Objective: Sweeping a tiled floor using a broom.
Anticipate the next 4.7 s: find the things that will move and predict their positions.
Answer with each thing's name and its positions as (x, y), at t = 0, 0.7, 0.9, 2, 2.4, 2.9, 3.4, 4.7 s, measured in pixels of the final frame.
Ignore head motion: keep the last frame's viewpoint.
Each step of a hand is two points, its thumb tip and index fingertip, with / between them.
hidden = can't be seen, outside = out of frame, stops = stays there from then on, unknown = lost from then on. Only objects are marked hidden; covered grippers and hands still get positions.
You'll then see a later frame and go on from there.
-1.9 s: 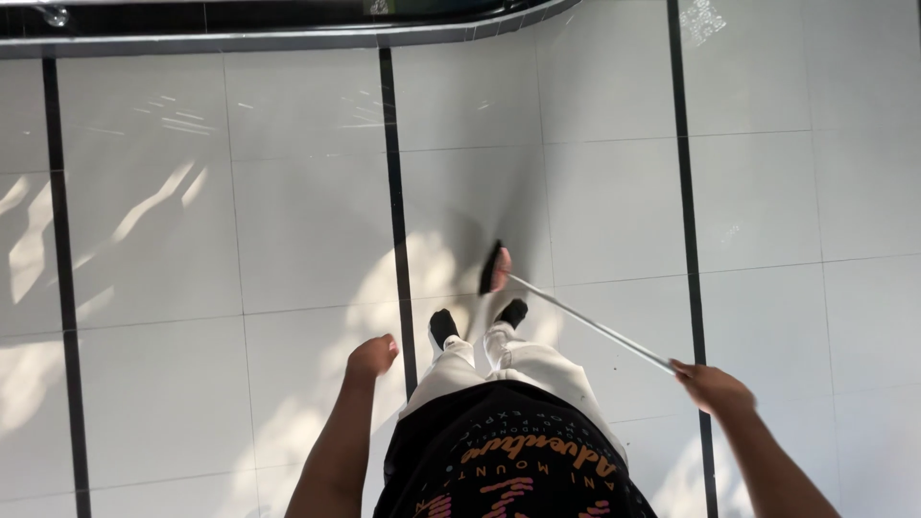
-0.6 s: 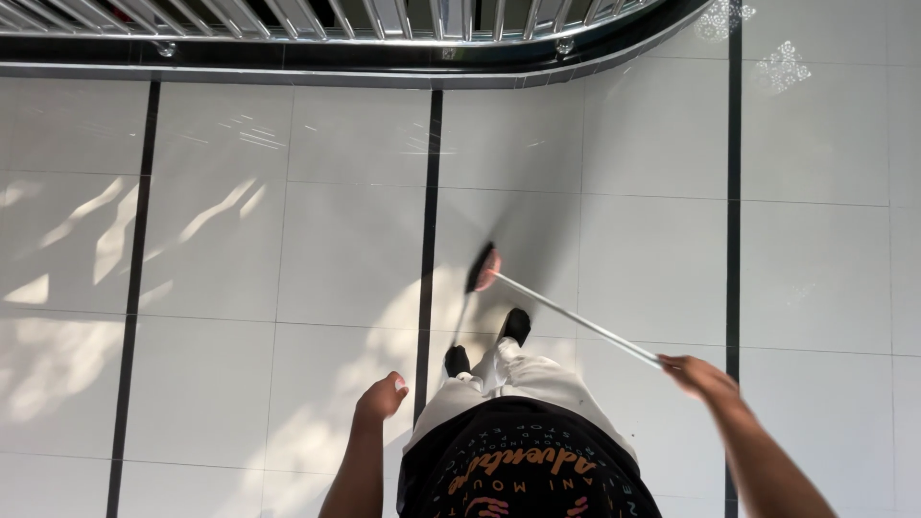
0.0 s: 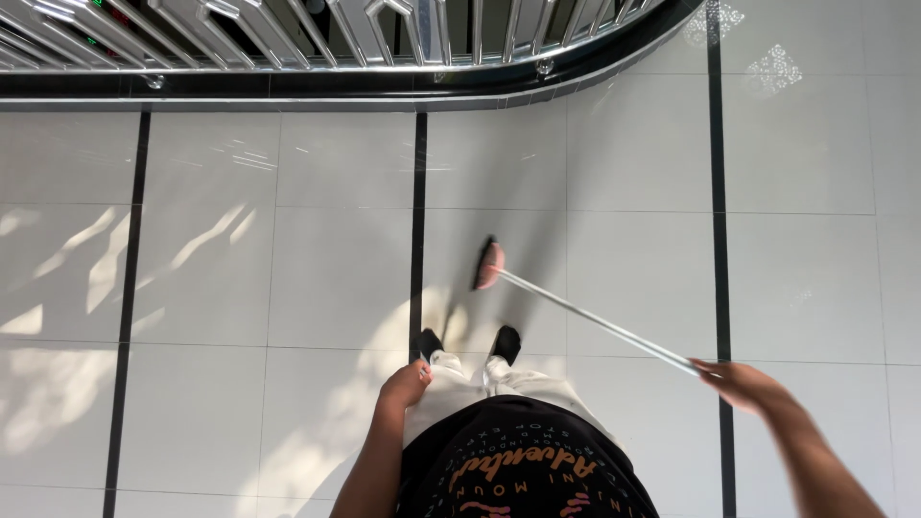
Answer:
pink broom with silver handle: (578, 311) (454, 282) (508, 289) (553, 267) (604, 270) (535, 265) (617, 300) (605, 303)
left hand: (432, 373)/(426, 372) (350, 365)/(346, 365) (341, 352)/(337, 352) (358, 324)/(354, 325) (415, 292)/(410, 292) (405, 297)/(400, 298) (386, 311)/(381, 311) (447, 323)/(440, 325)
right hand: (699, 376)/(691, 366) (539, 318)/(539, 317) (599, 344)/(600, 345) (640, 326)/(642, 322) (718, 334)/(718, 330) (624, 323)/(621, 320) (708, 380)/(705, 373) (704, 375)/(702, 373)

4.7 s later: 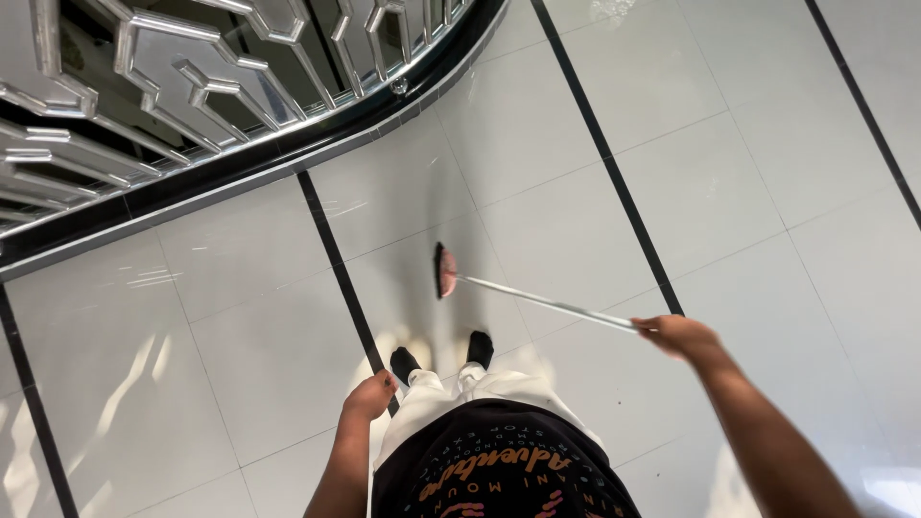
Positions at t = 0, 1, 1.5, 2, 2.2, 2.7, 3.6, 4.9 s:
pink broom with silver handle: (532, 298) (456, 279) (465, 261) (433, 245) (366, 249) (466, 190) (355, 152) (363, 100)
left hand: (395, 382)/(390, 385) (363, 372)/(359, 375) (289, 348)/(288, 350) (292, 339)/(290, 341) (289, 332)/(290, 334) (295, 318)/(294, 322) (290, 270)/(289, 275) (375, 147)/(373, 119)
right hand: (638, 330)/(637, 327) (564, 306)/(560, 300) (554, 288)/(559, 285) (531, 262)/(533, 254) (456, 252)/(455, 246) (554, 195)/(560, 198) (431, 152)/(435, 155) (435, 103)/(439, 110)

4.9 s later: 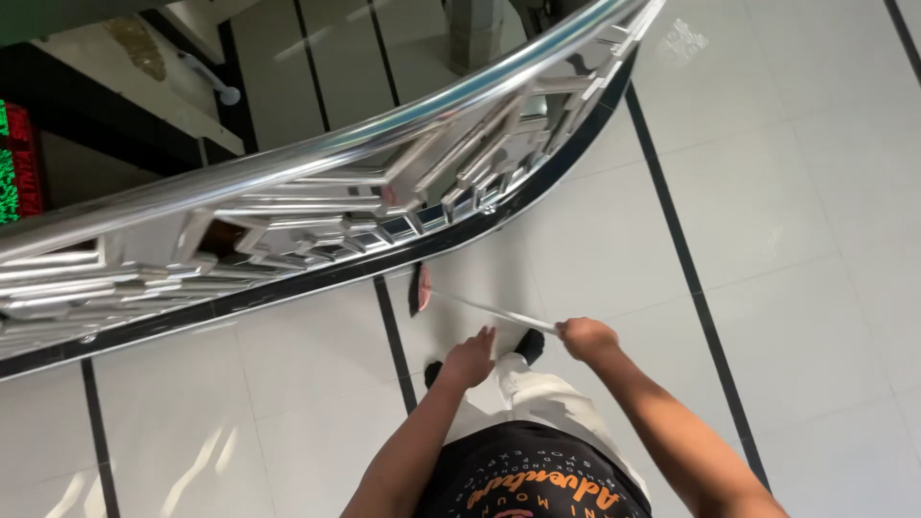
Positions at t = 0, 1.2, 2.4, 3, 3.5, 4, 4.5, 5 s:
pink broom with silver handle: (484, 308) (668, 257) (739, 197) (704, 205) (827, 161) (739, 167) (864, 200) (789, 237)
left hand: (493, 363)/(491, 327) (605, 288)/(609, 277) (727, 257)/(748, 228) (735, 250)/(727, 243) (849, 210)/(847, 204) (774, 210)/(770, 204) (884, 244)/(882, 241) (824, 271)/(813, 268)
right hand: (563, 331)/(562, 328) (747, 310)/(737, 327) (830, 238)/(829, 269) (806, 242)/(799, 252) (899, 237)/(893, 213) (865, 218)/(846, 213) outside outside/(912, 282)

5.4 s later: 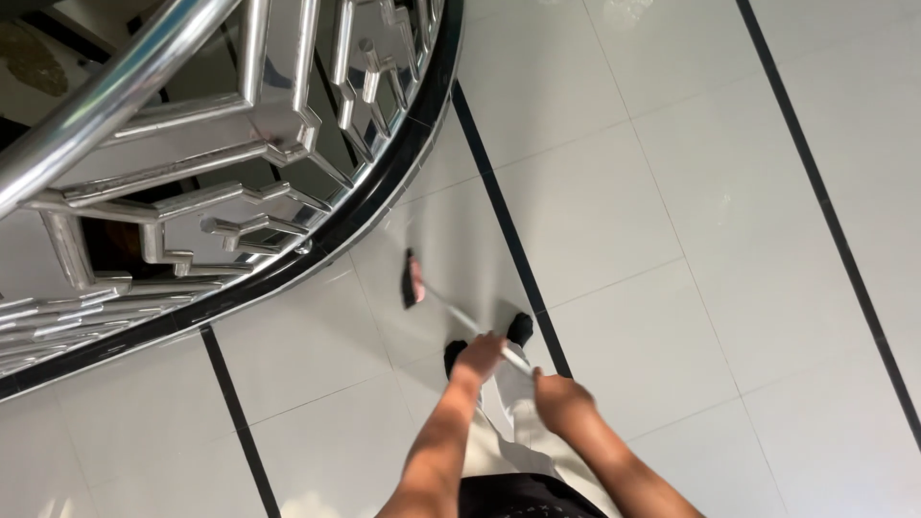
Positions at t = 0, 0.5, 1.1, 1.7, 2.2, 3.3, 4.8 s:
pink broom with silver handle: (463, 319) (524, 334) (449, 397) (547, 380) (375, 413) (464, 424) (456, 515)
left hand: (502, 353)/(501, 348) (558, 378)/(558, 369) (494, 414)/(490, 406) (588, 413)/(586, 409) (424, 430)/(423, 427) (501, 460)/(502, 450) outside
right hand: (548, 389)/(541, 367) (597, 439)/(593, 404) (535, 451)/(531, 437) (648, 482)/(639, 452) (464, 457)/(470, 451) outside/(537, 503) outside

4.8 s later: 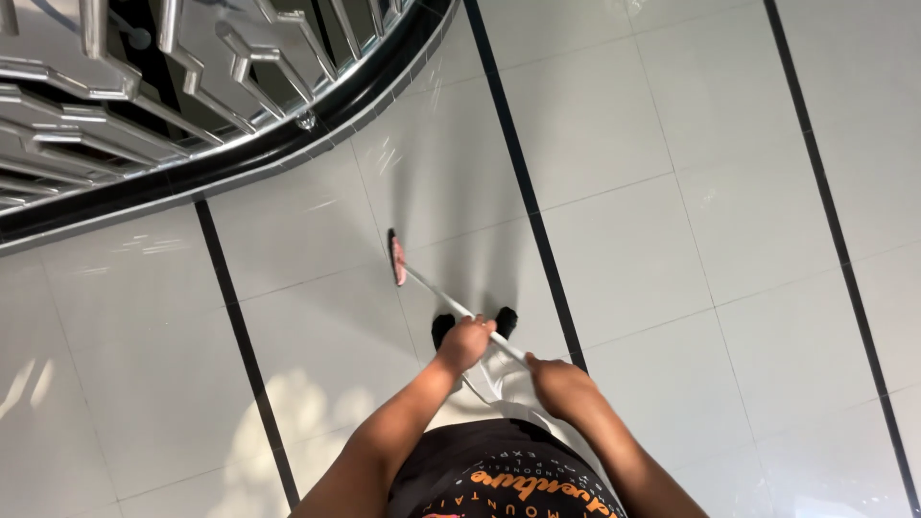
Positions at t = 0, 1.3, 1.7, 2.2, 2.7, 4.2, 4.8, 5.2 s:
pink broom with silver handle: (453, 304) (545, 348) (483, 387) (576, 395) (535, 406) (517, 487) (572, 502) (659, 511)
left hand: (490, 332)/(488, 335) (579, 385)/(574, 374) (514, 409)/(514, 411) (599, 432)/(599, 424) (557, 439)/(566, 439) (554, 508)/(552, 491) outside/(597, 515) outside
right hand: (537, 372)/(529, 354) (638, 438)/(628, 406) (570, 451)/(558, 427) (640, 517)/(632, 472) (631, 513)/(614, 474) outside outside outside

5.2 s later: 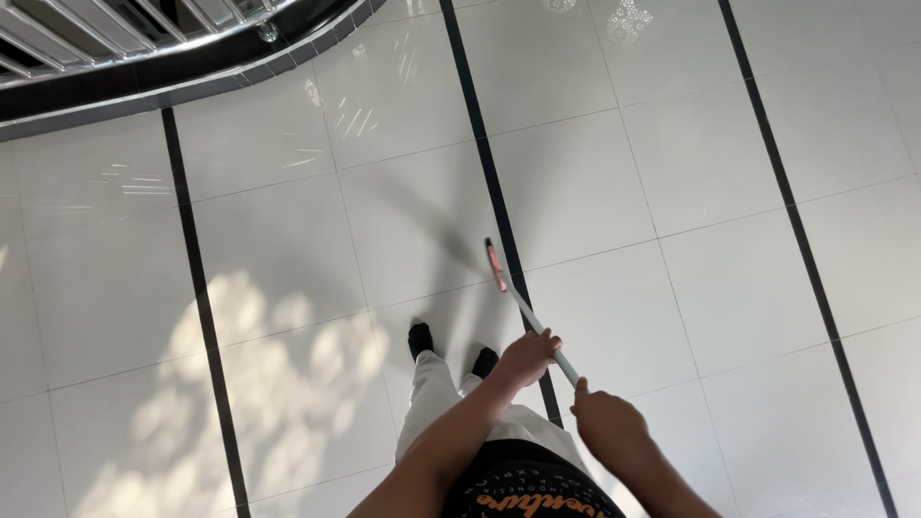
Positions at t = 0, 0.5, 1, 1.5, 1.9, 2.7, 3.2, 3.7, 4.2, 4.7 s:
pink broom with silver handle: (530, 315) (442, 352) (439, 355) (537, 371) (512, 386) (544, 409) (529, 430) (494, 440) (614, 460) (422, 517)
left hand: (557, 360)/(556, 347) (410, 388)/(407, 367) (378, 453)/(376, 441) (344, 474)/(343, 462) (346, 482)/(346, 473) (377, 496)/(375, 487) outside outside outside outside
right hand: (576, 409)/(585, 380) (524, 398)/(523, 380) (527, 391)/(523, 380) (638, 430)/(633, 412) (625, 463)/(618, 440) (654, 469)/(646, 450) (643, 479)/(632, 458) (593, 471)/(586, 457) outside/(727, 509) outside

